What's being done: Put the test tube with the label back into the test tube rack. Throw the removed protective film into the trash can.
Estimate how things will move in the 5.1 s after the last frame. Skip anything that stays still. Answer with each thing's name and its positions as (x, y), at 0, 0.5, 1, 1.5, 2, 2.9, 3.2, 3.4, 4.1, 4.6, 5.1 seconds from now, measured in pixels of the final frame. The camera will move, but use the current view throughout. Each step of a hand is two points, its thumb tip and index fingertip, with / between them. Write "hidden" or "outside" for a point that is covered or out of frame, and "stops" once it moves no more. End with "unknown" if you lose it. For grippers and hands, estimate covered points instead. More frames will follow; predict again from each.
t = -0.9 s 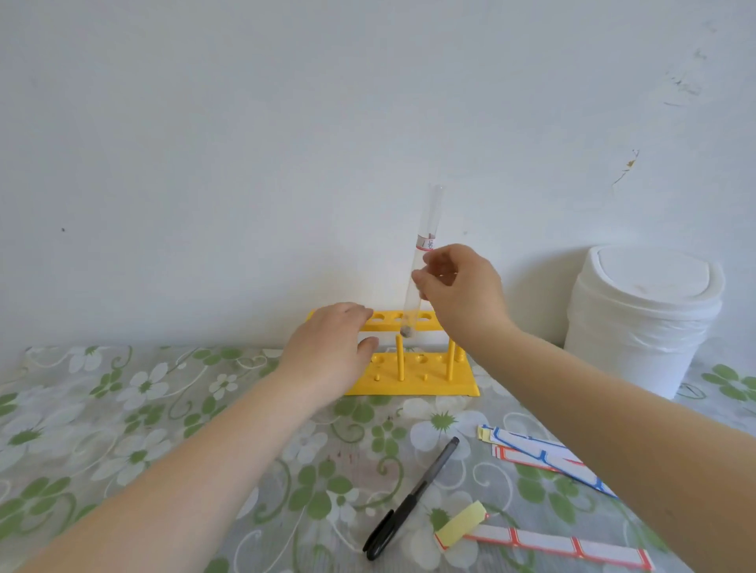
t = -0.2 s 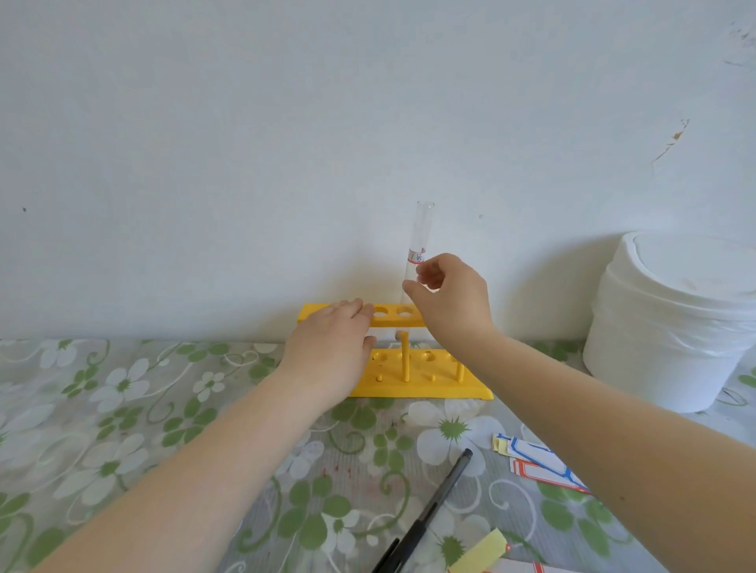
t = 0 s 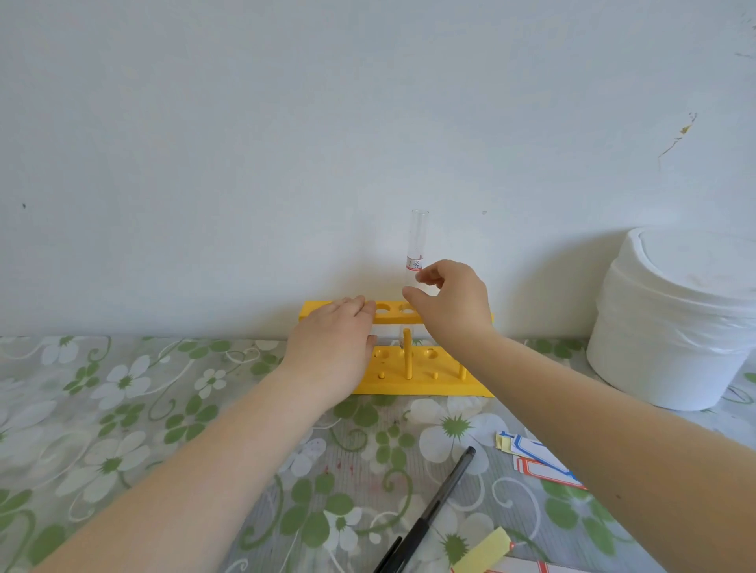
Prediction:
yellow protective film strip: (482, 552) (482, 552) (482, 552) (482, 552) (482, 552) (481, 540) (538, 441) (609, 365) (712, 258) hidden hidden
white trash can swing lid: (705, 260) (705, 260) (705, 260) (705, 260) (705, 260) (705, 260) (705, 260) (705, 260) (705, 260) (707, 253) (716, 248)
left hand: (376, 326)/(374, 287) (376, 325)/(374, 285) (374, 325)/(373, 286) (379, 334)/(368, 283) (390, 372)/(383, 324) (432, 437)/(414, 468) (490, 404)/(478, 416) (527, 365)/(508, 382) (660, 296)/(636, 286) (666, 305)/(644, 290) (647, 307)/(621, 298)
right hand: (408, 283)/(417, 273) (408, 295)/(415, 284) (409, 296)/(419, 283) (432, 293)/(438, 279) (454, 345)/(448, 336) (493, 547)/(489, 531) (569, 430)/(544, 430) (652, 352)/(619, 359) outside/(731, 255) (738, 271)/(688, 276) (725, 263)/(682, 244)

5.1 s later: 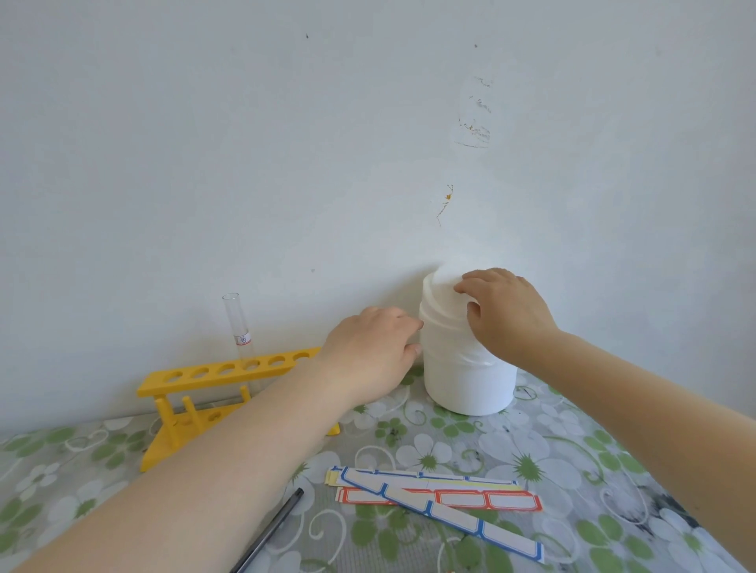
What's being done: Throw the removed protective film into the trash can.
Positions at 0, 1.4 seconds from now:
white trash can swing lid: (465, 287) (467, 310)
left hand: (415, 341)/(410, 333) (268, 546)/(263, 511)
right hand: (477, 296)/(456, 283) outside/(360, 568)

